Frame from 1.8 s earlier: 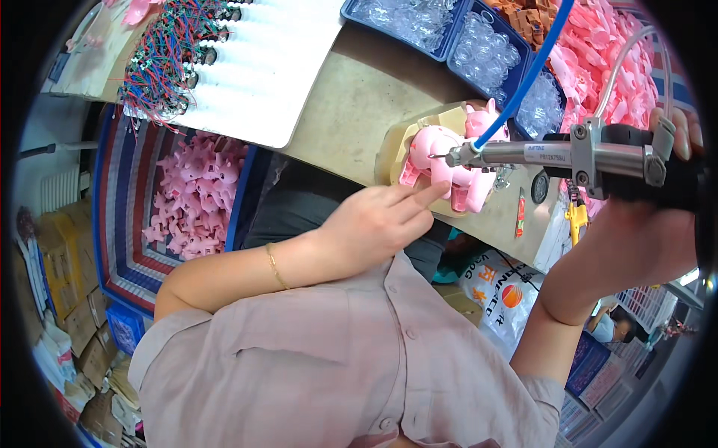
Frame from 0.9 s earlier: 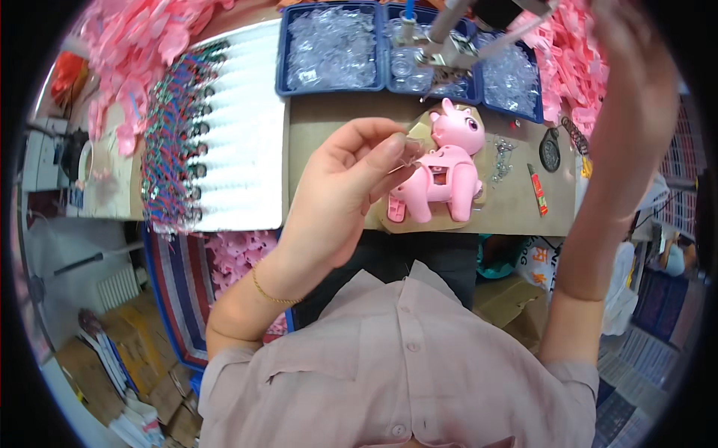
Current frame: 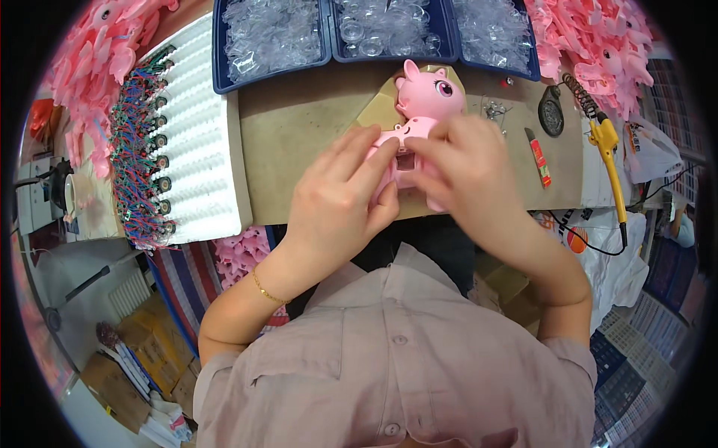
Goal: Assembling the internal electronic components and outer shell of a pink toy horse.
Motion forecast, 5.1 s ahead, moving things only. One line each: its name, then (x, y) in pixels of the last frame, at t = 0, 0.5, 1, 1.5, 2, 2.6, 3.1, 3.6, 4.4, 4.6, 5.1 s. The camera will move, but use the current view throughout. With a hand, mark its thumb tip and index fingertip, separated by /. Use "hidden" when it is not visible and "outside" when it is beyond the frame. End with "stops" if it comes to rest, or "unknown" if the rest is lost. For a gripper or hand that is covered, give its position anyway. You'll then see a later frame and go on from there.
assembled pink toy horse: (413, 137) (414, 138) (383, 162) (374, 171) (351, 172) (367, 212) (358, 218) (275, 246) hidden hidden hidden
pink horse shell half: hidden hidden hidden hidden hidden hidden hidden hidden outside outside (567, 1)
left hand: (385, 184)/(389, 138) (386, 191)/(394, 143) (367, 214)/(378, 141) (350, 219)/(370, 155) (360, 253)/(344, 170) (368, 247)/(355, 200) (354, 248)/(350, 200) (278, 270)/(269, 257) (249, 114)/(266, 112) outside outside
right hand: (415, 178)/(415, 146) (436, 156)/(431, 141) (502, 33)/(497, 18) (406, 236)/(404, 220) (372, 244)/(389, 198) (450, 168)/(426, 124) (512, 145)/(416, 141) (379, 202)/(158, 289) outside outside (592, 7)/outside

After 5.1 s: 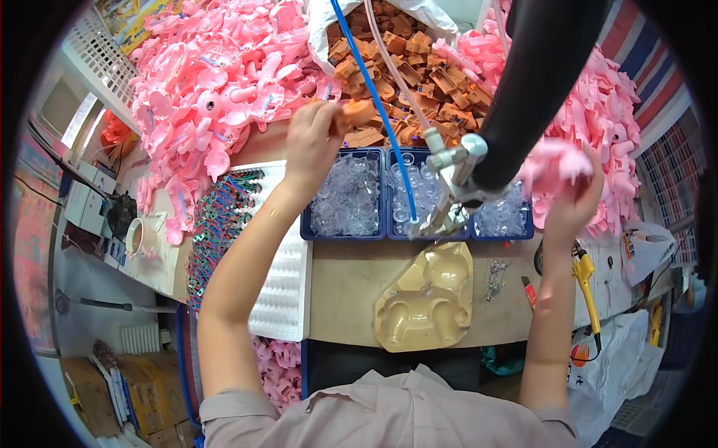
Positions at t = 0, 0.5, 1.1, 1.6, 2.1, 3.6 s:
pink horse shell half: (555, 162) (415, 298) (425, 298) (425, 298) (428, 299) (441, 282)
orange gearbox: (355, 113) (313, 261) (485, 370) hidden hidden hidden
orange gearbox: hidden hidden hidden hidden (324, 110) (427, 308)
left hand: (338, 123)/(337, 108) (318, 274)/(316, 237) (391, 371)/(416, 336) (340, 363)/(351, 344) (320, 110)/(324, 92) (415, 330)/(394, 279)
right hand: (570, 169)/(573, 146) (391, 298)/(388, 280) (492, 371)/(484, 366) (482, 370)/(484, 379) (428, 301)/(428, 295) (459, 310)/(470, 294)

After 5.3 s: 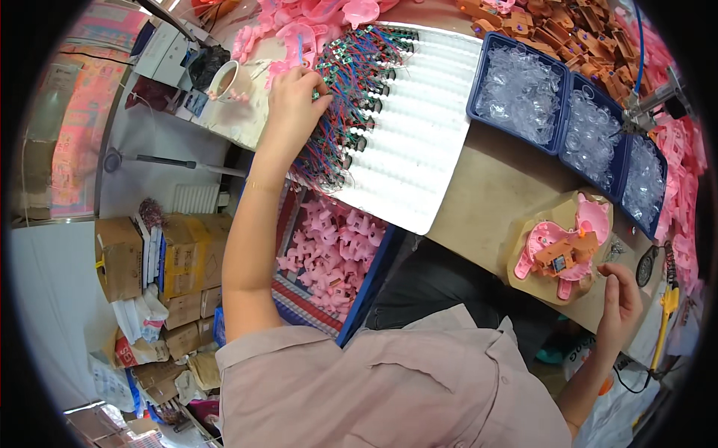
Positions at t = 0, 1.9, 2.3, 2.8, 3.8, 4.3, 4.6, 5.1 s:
wire harness with speaker: (322, 92) (550, 241) (557, 239) (544, 259) (533, 235) (524, 246) (527, 248) (522, 262)
yellow soldering gun: (670, 302) (670, 302) (670, 302) (670, 302) (670, 302) (656, 348) (643, 327) (581, 358)
left hand: (327, 101)/(323, 91) (535, 244)/(547, 231) (542, 249)/(550, 229) (532, 261)/(554, 240) (525, 242)/(524, 233) (518, 277)/(529, 276) (531, 280)/(542, 276) (535, 272)/(533, 264)
right hand: (611, 280)/(608, 269) (567, 254)/(570, 240) (572, 249)/(578, 235) (575, 207)/(571, 210) (654, 321)/(663, 317) (654, 366)/(666, 356) (638, 354)/(654, 336) (549, 397)/(596, 378)

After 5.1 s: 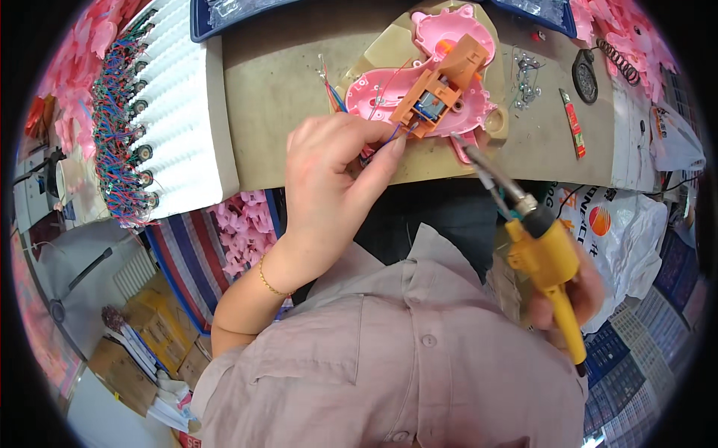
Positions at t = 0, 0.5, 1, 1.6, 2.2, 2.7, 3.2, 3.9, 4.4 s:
wire harness with speaker: (368, 148) (369, 155) (369, 154) (369, 150) (378, 149) (383, 145) (377, 121) (377, 155) (377, 156)
yellow soldering gun: (543, 252) (502, 233) (511, 241) (560, 208) (534, 210) (551, 210) (607, 196) (547, 221) (525, 229)
left hand: (397, 150)/(388, 141) (397, 148)/(390, 142) (396, 146)/(392, 140) (401, 131)/(390, 127) (406, 134)/(398, 134) (407, 134)/(394, 130) (397, 135)/(388, 75) (409, 144)/(406, 138) (406, 145)/(402, 138)
right hand: (523, 311)/(586, 269) (487, 282)/(527, 256) (508, 277)/(531, 225) (540, 286)/(601, 235) (524, 279)/(578, 236) (547, 283)/(570, 212) (570, 276)/(608, 221) (530, 290)/(582, 237) (522, 284)/(533, 225)

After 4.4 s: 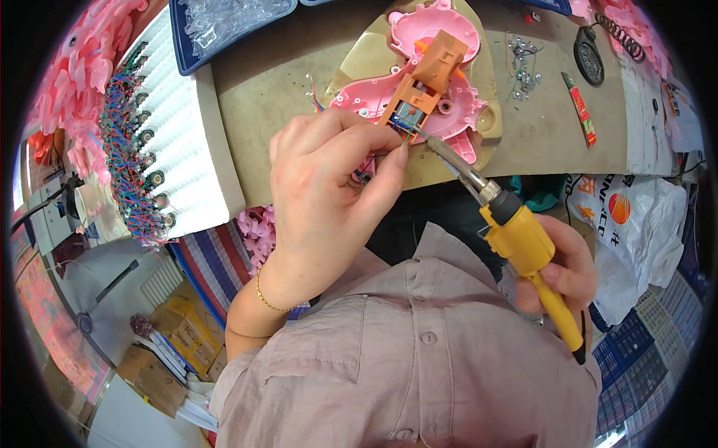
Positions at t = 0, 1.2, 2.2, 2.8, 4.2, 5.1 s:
wire harness with speaker: (363, 170) (364, 154) (370, 145) (375, 146) (344, 147) (351, 134)
yellow soldering gun: (519, 239) (587, 204) (597, 164) (560, 203) (655, 93) (655, 93)
left hand: (392, 156)/(387, 149) (376, 152)/(372, 133) (404, 115)/(398, 108) (413, 127)/(401, 123) (299, 139)/(299, 125) (358, 147)/(356, 120)
right hand: (523, 292)/(531, 230) (570, 261)/(622, 211) (609, 217)/(625, 168) (550, 274)/(605, 214) (610, 113)/(606, 103) (490, 92)/(475, 53)

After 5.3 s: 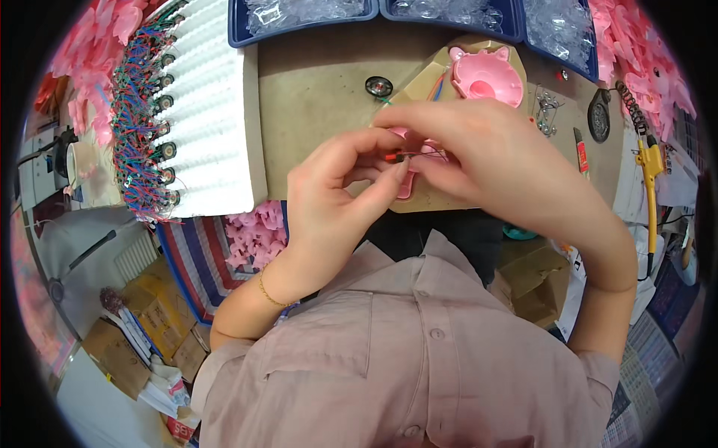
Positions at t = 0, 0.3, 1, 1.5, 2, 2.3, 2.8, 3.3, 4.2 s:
orange gearbox: (458, 126) (458, 126) (458, 126) (458, 126) (479, 151) (477, 152) (444, 201) stops
wire harness with speaker: (398, 157) (393, 162) (396, 148) (397, 136) (421, 126) (422, 106) (459, 95) (454, 103) (434, 106)
left hand: (399, 166)/(393, 138) (393, 173)/(381, 148) (376, 179)/(388, 148) (368, 184)/(387, 142) (400, 122)/(396, 108) (425, 93)/(417, 90) (461, 80)/(452, 62) (481, 88)/(475, 89) (405, 30)/(397, 22)
right hand: (428, 160)/(408, 126) (409, 161)/(398, 143) (427, 142)/(432, 133) (396, 135)/(390, 102) (505, 119)/(503, 104) (504, 134)/(508, 125) (508, 83)/(508, 64) (497, 112)/(496, 96) (507, 173)/(508, 160)

